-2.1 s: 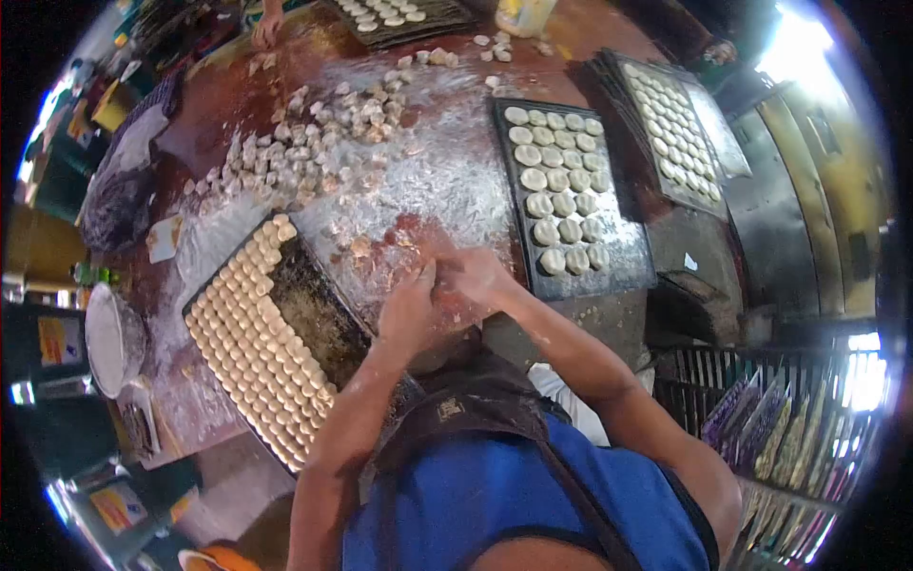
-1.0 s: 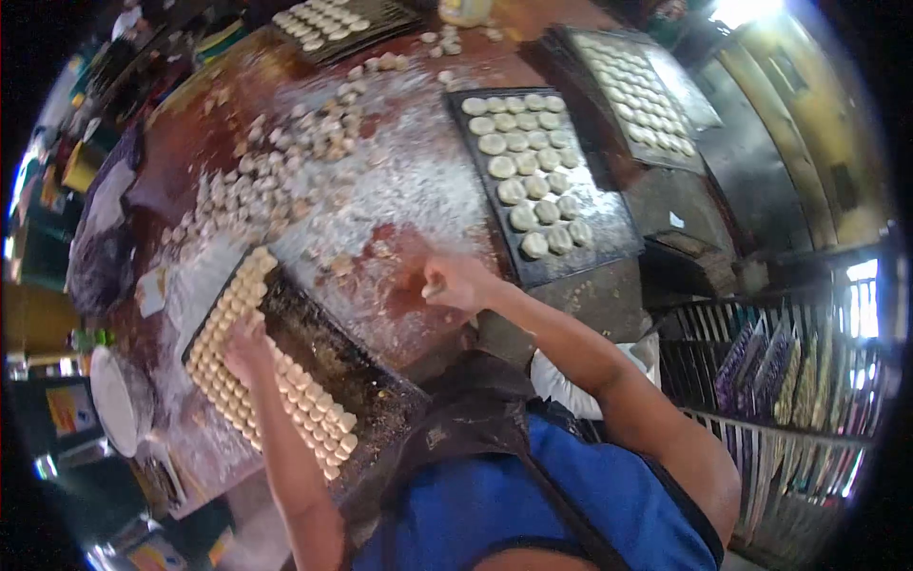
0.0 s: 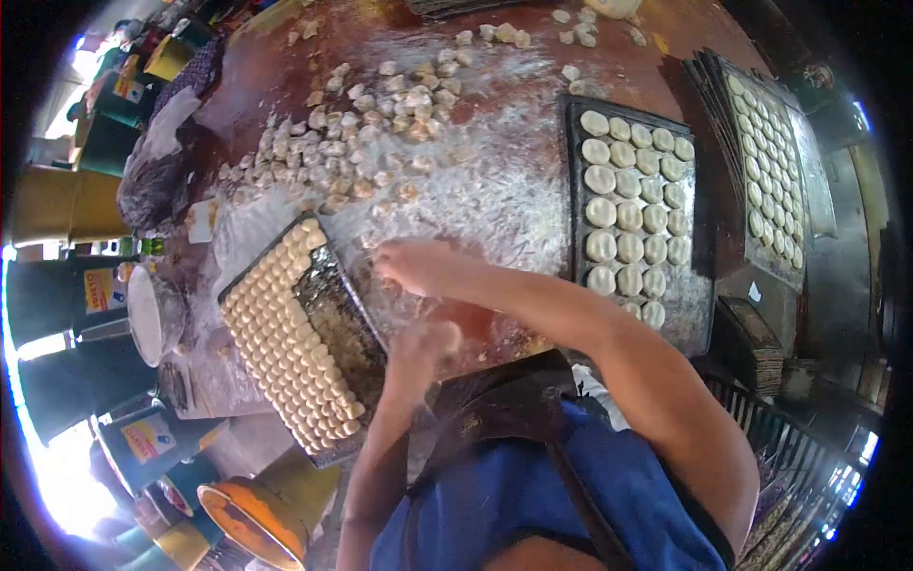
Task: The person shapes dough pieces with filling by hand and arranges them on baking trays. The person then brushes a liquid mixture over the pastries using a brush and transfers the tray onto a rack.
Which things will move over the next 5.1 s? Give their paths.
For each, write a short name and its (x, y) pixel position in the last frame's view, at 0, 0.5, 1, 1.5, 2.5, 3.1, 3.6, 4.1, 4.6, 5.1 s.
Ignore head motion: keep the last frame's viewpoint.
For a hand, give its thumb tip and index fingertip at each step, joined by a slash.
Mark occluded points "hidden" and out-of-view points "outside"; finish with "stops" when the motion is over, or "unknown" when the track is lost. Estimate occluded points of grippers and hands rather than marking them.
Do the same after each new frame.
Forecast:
round filled dough piece: (382, 266) (437, 340) (468, 314) (464, 317) (677, 287) stops
round filled dough piece: hidden hidden hidden hidden hidden (426, 238) (427, 338) (466, 314) (458, 320) (535, 330)
tan filling ball: hidden hidden hidden hidden (389, 260) (412, 290) hidden hidden hidden hidden
left hand: (451, 339)/(451, 330) (415, 382)/(424, 349) (453, 329)/(457, 303) (457, 332)/(462, 304) (376, 260)/(380, 242) (407, 298)/(418, 292) (428, 356)/(440, 338) (460, 322)/(460, 307) (428, 339)/(426, 321) (283, 264)/(275, 256)
right hand: (389, 286)/(383, 272) (427, 352)/(425, 331) (475, 329)/(468, 317) (464, 324)/(453, 300) (663, 291)/(681, 281) (425, 260)/(419, 240) (449, 369)/(440, 347) (471, 322)/(465, 301) (433, 315)/(432, 281) (529, 358)/(536, 339)

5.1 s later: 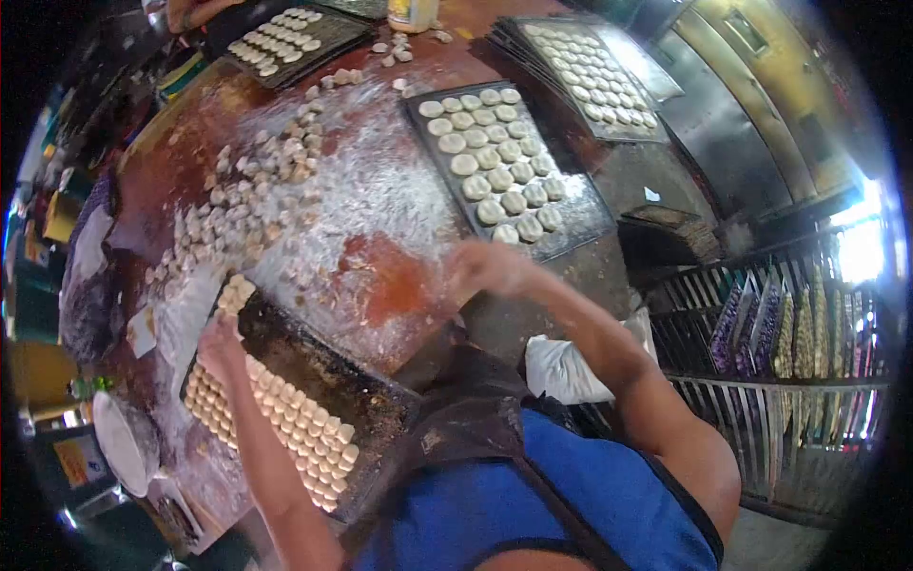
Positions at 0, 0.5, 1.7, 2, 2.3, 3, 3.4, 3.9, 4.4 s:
round filled dough piece: (459, 274) (554, 221) (570, 212) stops
round filled dough piece: hidden hidden (397, 287) (396, 280) (394, 284) (445, 237) (520, 111) stops
round filled dough piece: hidden hidden hidden hidden hidden hidden hidden (312, 128) (343, 303)
tan filling ball: (224, 317) (324, 294) hidden hidden hidden hidden hidden hidden hidden
tan filling ball: hidden hidden hidden hidden hidden (218, 330) (308, 277) (410, 275) hidden
left hand: (227, 321)/(217, 319) (334, 289)/(329, 290) (386, 305)/(382, 282) (391, 286)/(388, 276) (391, 294)/(387, 279) (223, 333)/(215, 330) (316, 265)/(317, 284) (402, 279)/(398, 277) (353, 303)/(355, 295)
right hand: (462, 284)/(460, 269) (536, 197)/(546, 201) (406, 285)/(396, 276) (399, 277)/(389, 266) (394, 287)/(379, 279) (442, 236)/(440, 223) (509, 113)/(522, 103) (318, 153)/(313, 153) (367, 301)/(369, 286)

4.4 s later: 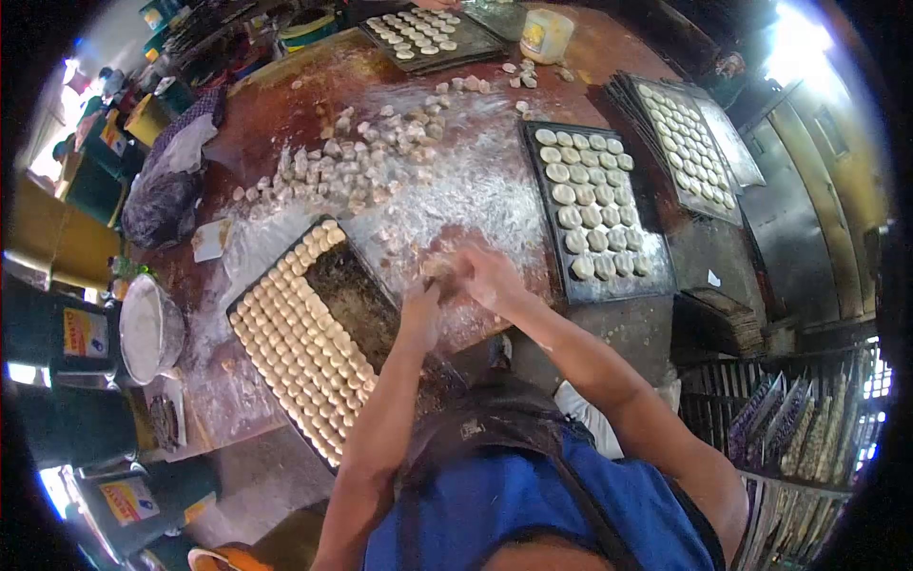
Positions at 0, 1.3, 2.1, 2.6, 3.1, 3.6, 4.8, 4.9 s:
round filled dough piece: (439, 270) (483, 278) (480, 274) (496, 298) (630, 178) stops
round filled dough piece: hidden hidden hidden hidden hidden (419, 174) (466, 285) (466, 289)
tan filling ball: hidden hidden hidden (304, 256) (293, 302) (473, 270) hidden hidden
left hand: (436, 280)/(439, 274) (462, 300)/(465, 266) (459, 299)/(452, 281) (309, 265)/(306, 251) (305, 295)/(295, 299) (463, 263)/(466, 270) (463, 283)/(461, 278) (463, 282)/(463, 279)
right hand: (455, 279)/(460, 267) (481, 283)/(473, 275) (463, 272)/(452, 252) (493, 301)/(495, 292) (619, 178)/(629, 175) (424, 179)/(427, 175) (481, 276)/(474, 265) (484, 282)/(473, 271)

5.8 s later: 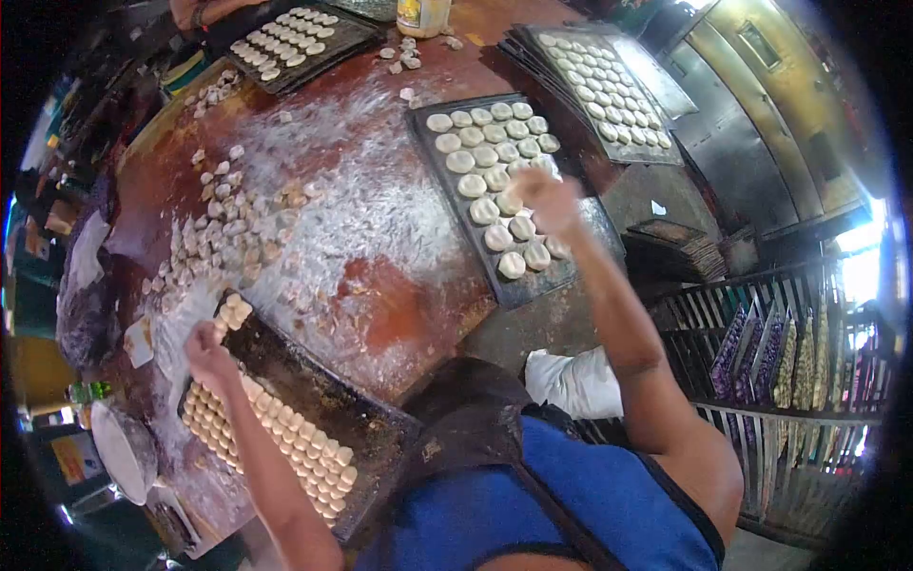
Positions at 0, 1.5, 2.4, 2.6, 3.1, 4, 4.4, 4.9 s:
round filled dough piece: (525, 186) (560, 161) stops
round filled dough piece: hidden (361, 344) (372, 316) (370, 300) (587, 166) (571, 183) stops
round filled dough piece: hidden hidden hidden hidden hidden (315, 322) (372, 349) (402, 312)
tan filling ball: hidden hidden hidden hidden (201, 306) (317, 337) hidden hidden
left hand: (211, 328)/(203, 323) (362, 347)/(356, 322) (360, 344)/(357, 328) (285, 345)/(282, 330) (205, 302)/(198, 294) (322, 331)/(328, 322) (364, 349)/(368, 328) (396, 316)/(387, 299)
right hand: (514, 194)/(515, 191) (376, 347)/(358, 334) (361, 321)/(350, 299) (336, 319)/(336, 280) (574, 172)/(578, 158) (325, 329)/(328, 321) (383, 346)/(367, 331) (406, 313)/(397, 301)

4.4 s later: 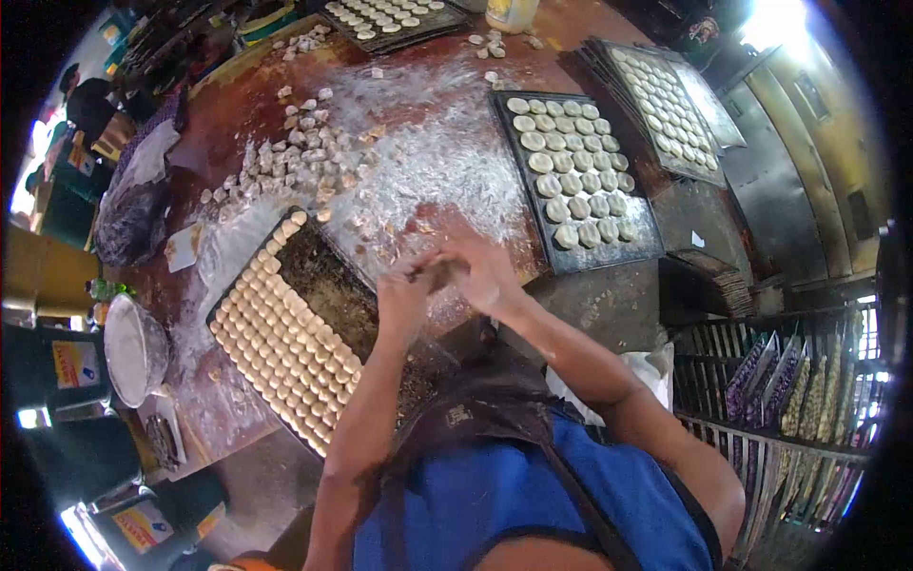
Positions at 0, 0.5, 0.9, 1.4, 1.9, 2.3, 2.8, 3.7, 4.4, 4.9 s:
round filled dough piece: (437, 271) (460, 265) (461, 268) (467, 267) (630, 212) (628, 203) stops
round filled dough piece: hidden hidden hidden hidden hidden (377, 163) (385, 279) (455, 263) (438, 237) (658, 217)
tan filling ball: hidden hidden hidden (270, 264) (364, 217) (430, 265) hidden hidden hidden hidden
left hand: (430, 270)/(436, 253) (457, 257)/(452, 240) (453, 266)/(456, 254) (276, 269)/(267, 261) (370, 223)/(365, 214) (430, 259)/(428, 255) (400, 288)/(398, 272) (464, 248)/(455, 239) (393, 313)/(392, 301) (509, 290)/(510, 282)
right hand: (449, 269)/(438, 252) (468, 255)/(461, 243) (462, 253)/(449, 239) (473, 280)/(472, 254) (621, 207)/(629, 204) (395, 159)/(391, 153) (420, 282)/(416, 253) (468, 255)/(460, 240) (433, 236)/(448, 213) (654, 222)/(656, 213)

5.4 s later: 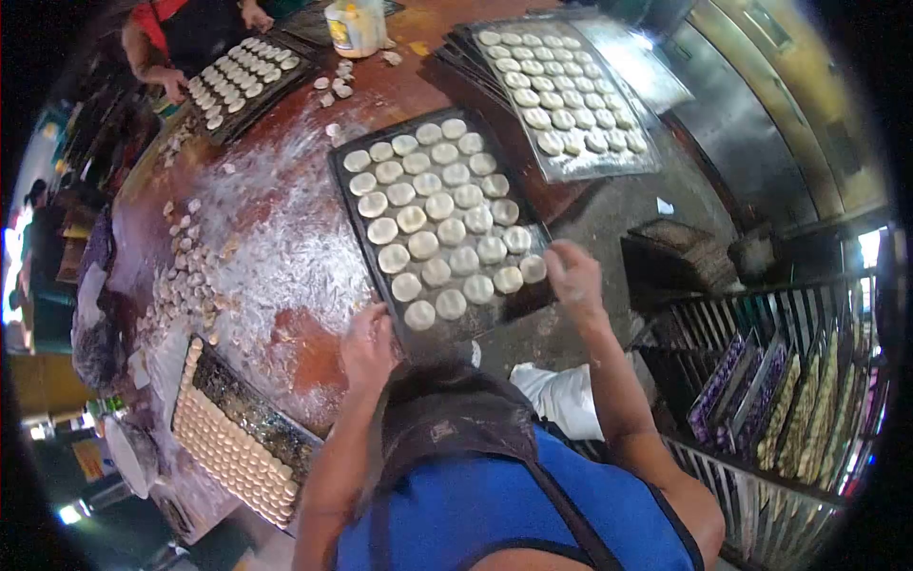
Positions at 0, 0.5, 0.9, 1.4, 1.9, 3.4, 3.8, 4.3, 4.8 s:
black baking tray of round pastries: (444, 226) (442, 212) (436, 203) stops
orange-handled brush: hidden (349, 9) (349, 9) (346, 5) (351, 12) outside outside (372, 2) (512, 243)
left hand: (397, 325)/(386, 305) (394, 299)/(385, 287) (332, 255)/(326, 248) (330, 252)/(326, 246) (329, 250)/(326, 247) (329, 251)/(325, 248) (329, 254)/(326, 250) (330, 253)/(327, 247) (324, 287)/(323, 281)
right hand: (547, 256)/(553, 246) (554, 239)/(561, 228) (406, 20)/(403, 12) outside (350, 17)/(348, 11) outside outside outside (527, 247)/(520, 234)

